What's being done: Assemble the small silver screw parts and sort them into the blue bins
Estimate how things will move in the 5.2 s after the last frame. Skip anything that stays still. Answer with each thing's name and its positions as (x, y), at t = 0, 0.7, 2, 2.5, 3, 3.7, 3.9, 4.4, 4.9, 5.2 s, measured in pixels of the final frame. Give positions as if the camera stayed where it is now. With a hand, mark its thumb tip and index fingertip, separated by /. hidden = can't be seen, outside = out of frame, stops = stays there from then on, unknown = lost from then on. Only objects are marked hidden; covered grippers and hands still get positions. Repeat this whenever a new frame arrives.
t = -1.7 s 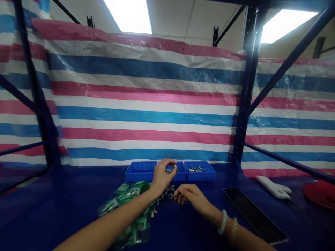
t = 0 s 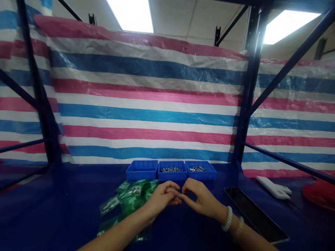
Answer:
small silver screw part: hidden hidden hidden hidden hidden (183, 186) (180, 191) (180, 190) (180, 192) hidden
left hand: (179, 194)/(179, 189) (174, 168)/(179, 165) (177, 195)/(180, 191) (182, 188)/(181, 186) (174, 173)/(179, 172) (181, 188)/(182, 188) (180, 190)/(177, 191) (180, 195)/(180, 191) (178, 191)/(182, 189) (174, 166)/(178, 160)
right hand: (183, 195)/(183, 197) (183, 180)/(180, 184) (182, 193)/(181, 195) (182, 185)/(180, 194) (186, 178)/(185, 182) (184, 189)/(181, 185) (182, 194)/(178, 191) (183, 189)/(183, 195) (178, 194)/(176, 204) (182, 188)/(178, 189)

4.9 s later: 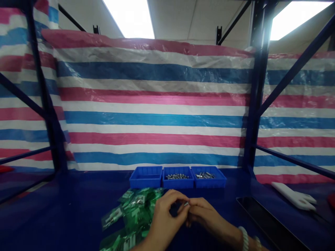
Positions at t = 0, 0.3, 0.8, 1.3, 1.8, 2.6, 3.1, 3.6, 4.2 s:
small silver screw part: hidden hidden hidden (185, 201) (186, 209) (188, 205) (182, 184) hidden hidden
left hand: (185, 203)/(189, 201) (180, 174)/(184, 167) (181, 194)/(184, 198) (188, 206)/(185, 195) (189, 214)/(183, 207) (189, 215)/(186, 204) (181, 183)/(185, 181) (182, 200)/(183, 195) (188, 207)/(182, 199)
right hand: (185, 207)/(183, 218) (190, 199)/(185, 200) (196, 189)/(192, 189) (193, 198)/(187, 196) (188, 209)/(181, 209) (191, 203)/(192, 209) (183, 210)/(178, 218) (193, 191)/(191, 193) (192, 205)/(185, 203)

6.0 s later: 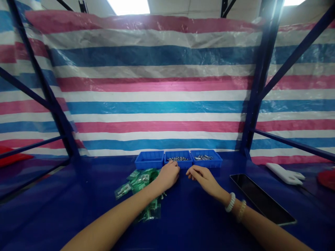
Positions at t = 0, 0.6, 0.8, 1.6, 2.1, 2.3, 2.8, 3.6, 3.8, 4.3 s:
small silver screw part: hidden hidden hidden hidden hidden hidden (183, 173) (185, 179) (183, 180) (181, 163)
left hand: (179, 176)/(180, 176) (184, 176)/(186, 174) (186, 181)/(185, 173) (186, 180)/(186, 177) (178, 157)/(180, 154) (179, 173)/(179, 172) (182, 174)/(184, 175) (182, 187)/(182, 179) (183, 183)/(183, 179) (180, 163)/(183, 161)
right hand: (189, 169)/(187, 176) (187, 177)/(183, 174) (187, 178)/(182, 177) (185, 177)/(187, 186) (187, 181)/(182, 182) (189, 179)/(183, 180) (192, 176)/(184, 170) (186, 177)/(188, 185) (184, 176)/(187, 186) (191, 165)/(188, 173)

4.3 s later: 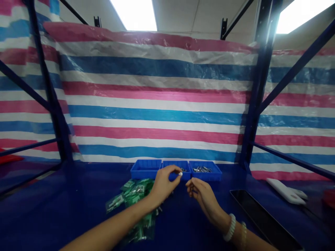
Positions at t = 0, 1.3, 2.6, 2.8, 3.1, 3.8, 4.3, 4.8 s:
small silver screw part: hidden hidden (185, 190) (185, 189) (181, 172) hidden hidden hidden
left hand: (179, 174)/(182, 172) (175, 186)/(178, 185) (182, 199)/(184, 190) (186, 193)/(184, 190) (180, 173)/(183, 171) (172, 190)/(173, 190) (173, 188)/(178, 188) (181, 190)/(180, 187)
right hand: (191, 177)/(187, 186) (191, 178)/(188, 185) (187, 189)/(186, 195) (186, 188)/(186, 197) (182, 193)/(178, 199) (184, 195)/(179, 196) (187, 187)/(184, 188) (185, 194)/(182, 191)

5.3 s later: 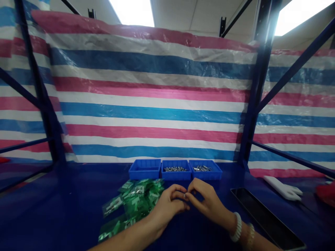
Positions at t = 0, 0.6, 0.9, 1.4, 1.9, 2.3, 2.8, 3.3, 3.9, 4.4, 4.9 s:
small silver screw part: (186, 195) (181, 167) hidden hidden hidden hidden hidden hidden hidden hidden hidden
small silver screw part: hidden hidden hidden hidden (184, 194) (183, 193) (185, 192) (186, 184) hidden hidden hidden
left hand: (187, 205)/(186, 193) (179, 169)/(182, 166) (175, 176)/(178, 173) (173, 191)/(178, 190) (185, 195)/(180, 188) (184, 190)/(178, 186) (183, 187)/(181, 189) (184, 183)/(184, 183) (171, 185)/(170, 186) (170, 185)/(170, 186) (170, 189)/(173, 189)
right hand: (187, 194)/(189, 197) (187, 194)/(181, 195) (188, 193)/(181, 189) (188, 193)/(181, 188) (188, 193)/(183, 192) (187, 198)/(184, 194) (189, 193)/(187, 192) (184, 188)/(183, 194) (186, 189)/(183, 187) stops

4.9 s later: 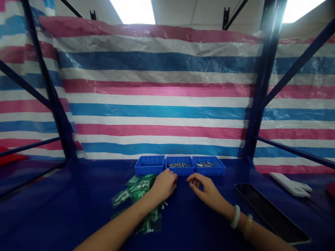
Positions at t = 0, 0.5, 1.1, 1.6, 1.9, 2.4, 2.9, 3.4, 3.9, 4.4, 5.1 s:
small silver screw part: hidden (187, 185) (189, 181) (189, 180) (187, 168) hidden hidden hidden hidden hidden hidden
left hand: (174, 184)/(177, 184) (185, 185)/(187, 184) (186, 181)/(187, 179) (191, 184)/(190, 181) (185, 168)/(189, 166) (175, 189)/(176, 187) (186, 185)/(188, 185) (189, 187)/(183, 178) (186, 196)/(187, 184) (186, 185)/(189, 183) (173, 189)/(176, 188)
right hand: (190, 183)/(187, 183) (188, 185)/(186, 182) (191, 181)/(189, 181) (190, 179)/(190, 186) (185, 186)/(183, 190) (187, 187)/(184, 188) (190, 186)/(186, 181) (189, 186)/(186, 187) (191, 181)/(190, 185) (188, 181)/(190, 191) (191, 182)/(190, 182)

